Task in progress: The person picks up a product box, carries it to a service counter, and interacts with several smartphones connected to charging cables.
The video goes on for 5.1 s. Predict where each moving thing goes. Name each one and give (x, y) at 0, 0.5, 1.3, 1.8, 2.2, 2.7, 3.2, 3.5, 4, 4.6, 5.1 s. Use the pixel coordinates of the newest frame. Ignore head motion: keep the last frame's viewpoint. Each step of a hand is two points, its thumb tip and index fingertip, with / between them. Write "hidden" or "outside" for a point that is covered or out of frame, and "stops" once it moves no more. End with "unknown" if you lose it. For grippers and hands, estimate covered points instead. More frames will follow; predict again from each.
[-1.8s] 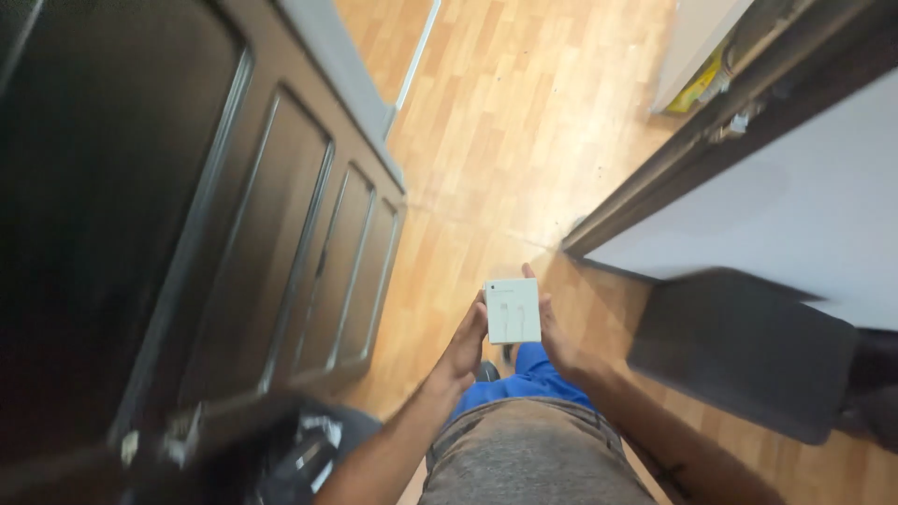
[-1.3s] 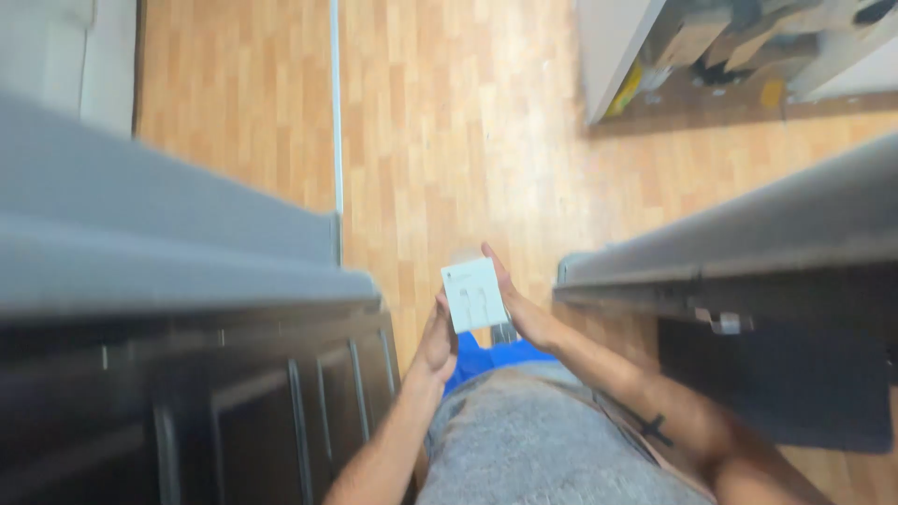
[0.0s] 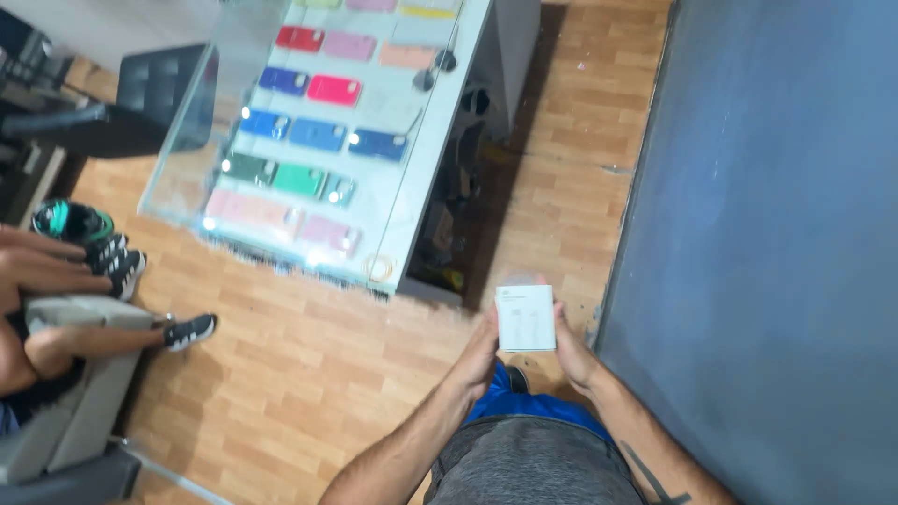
stack of white cable boxes: (526, 317) (619, 124) outside outside outside outside outside outside outside outside outside
left hand: (504, 292)/(514, 281) (605, 10)/(605, 45) outside outside outside outside outside outside outside outside outside
right hand: (558, 290)/(533, 276) (661, 24)/(625, 47) outside outside outside outside outside outside outside outside outside

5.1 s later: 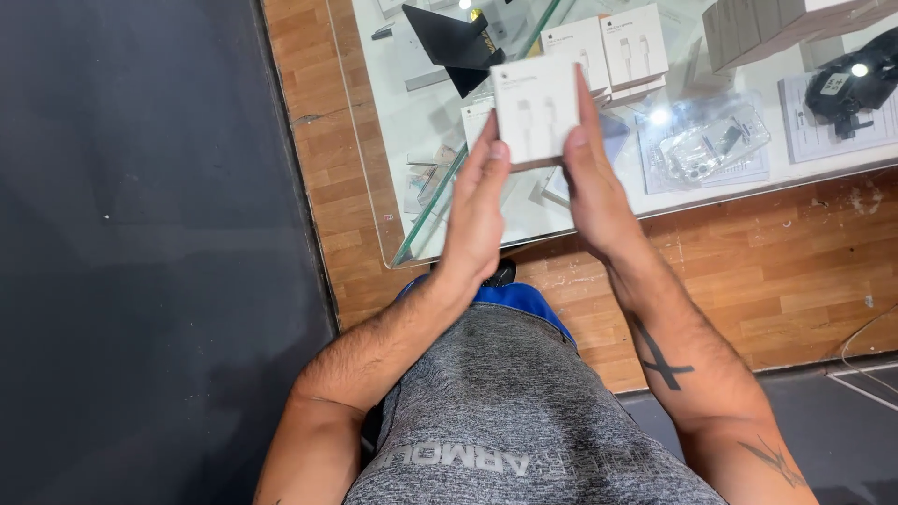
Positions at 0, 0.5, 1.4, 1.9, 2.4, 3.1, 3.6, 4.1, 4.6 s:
stack of white cable boxes: (537, 109) (586, 159) (600, 172) stops
left hand: (504, 148)/(500, 112) (574, 174)/(561, 151) (397, 283)/(403, 289) (230, 171)/(240, 168) (241, 34)/(252, 39) outside outside outside outside
right hand: (576, 131)/(574, 70) (623, 163)/(623, 125) (404, 237)/(408, 232) (139, 139)/(144, 131) outside outside outside outside outside

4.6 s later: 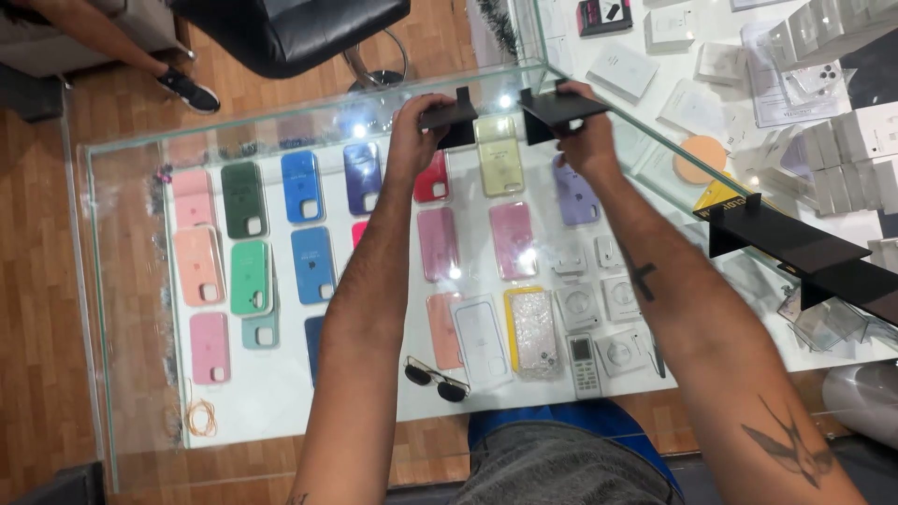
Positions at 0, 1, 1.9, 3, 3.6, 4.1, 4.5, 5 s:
black phone stand: (557, 111) (524, 100) (524, 100) (524, 100) (524, 100) (524, 100) (524, 100) hidden
black phone stand: (769, 231) (769, 231) (771, 227) (377, 251) (316, 156) (307, 140) (304, 143) hidden
black phone stand: (850, 288) (850, 288) (884, 284) (583, 260) (383, 139) (372, 126) (367, 131) hidden
left hand: (444, 126)/(451, 100) (424, 140)/(397, 125) (742, 247)/(759, 210) (378, 250)/(375, 232) (317, 163)/(316, 139) (307, 150)/(302, 117) (287, 212)/(246, 184) outside
right hand: (564, 133)/(558, 91) (565, 189)/(600, 150) (852, 308)/(885, 281) (588, 269)/(581, 238) (397, 148)/(389, 118) (403, 150)/(404, 111) (424, 283)/(433, 252) outside/(370, 503)

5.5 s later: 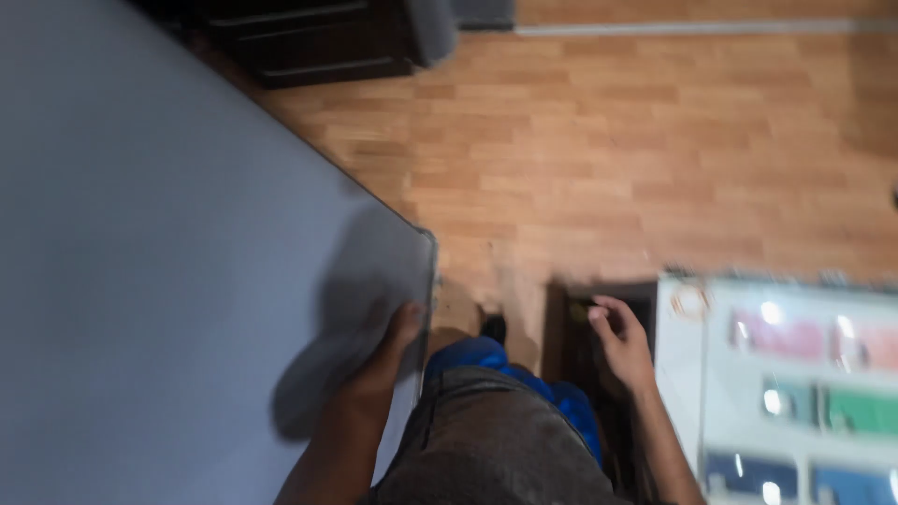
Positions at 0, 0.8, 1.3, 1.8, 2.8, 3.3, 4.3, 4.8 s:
left hand: (420, 318)/(424, 310) (424, 226)/(422, 235) (280, 68)/(284, 83) (204, 154)/(209, 166) outside outside outside outside
right hand: (595, 313)/(596, 300) outside/(453, 1) unknown

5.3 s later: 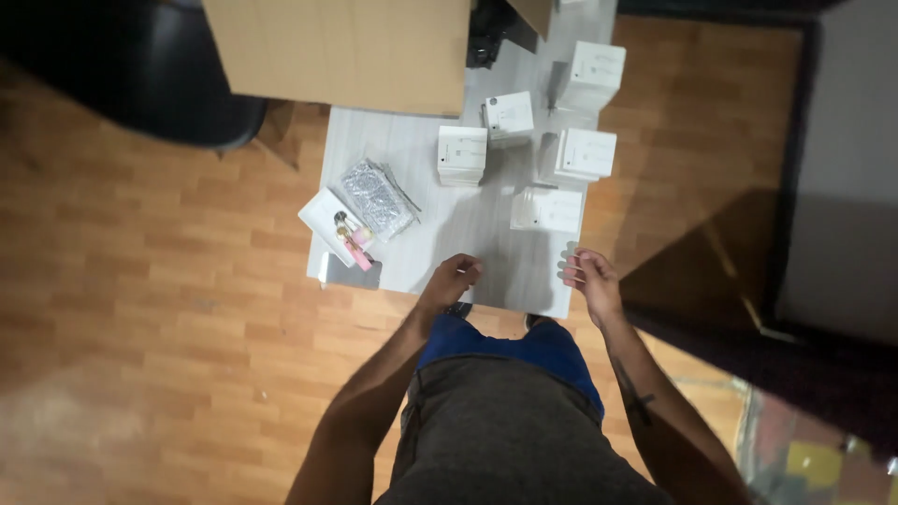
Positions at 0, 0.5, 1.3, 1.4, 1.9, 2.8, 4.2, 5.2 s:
stack of white cable boxes: (549, 210) (549, 212) (532, 232) (532, 232) (533, 222) (437, 329) outside outside
left hand: (480, 267)/(480, 263) (524, 248)/(523, 248) (482, 228)/(497, 227) (476, 230)/(494, 223) (500, 226)/(495, 213) (398, 364)/(396, 330) outside outside
right hand: (585, 254)/(578, 252) (563, 215)/(564, 199) (555, 211)/(548, 212) (565, 197)/(545, 189) (562, 207)/(526, 186) (456, 281)/(424, 284) outside outside

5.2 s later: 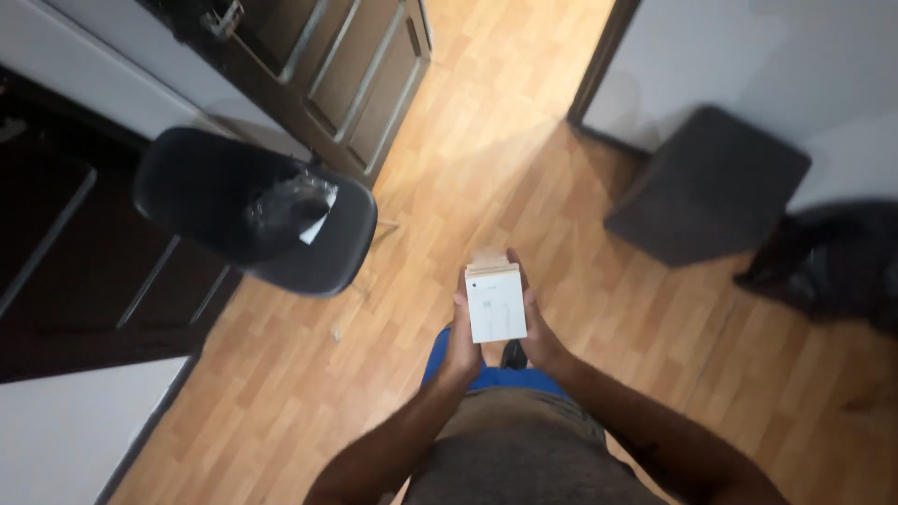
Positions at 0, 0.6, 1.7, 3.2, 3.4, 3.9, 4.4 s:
stack of white cable boxes: (495, 302) outside outside outside outside outside outside
left hand: (454, 289)/(470, 261) outside outside outside outside outside outside
right hand: (530, 285)/(509, 252) outside outside outside outside outside outside

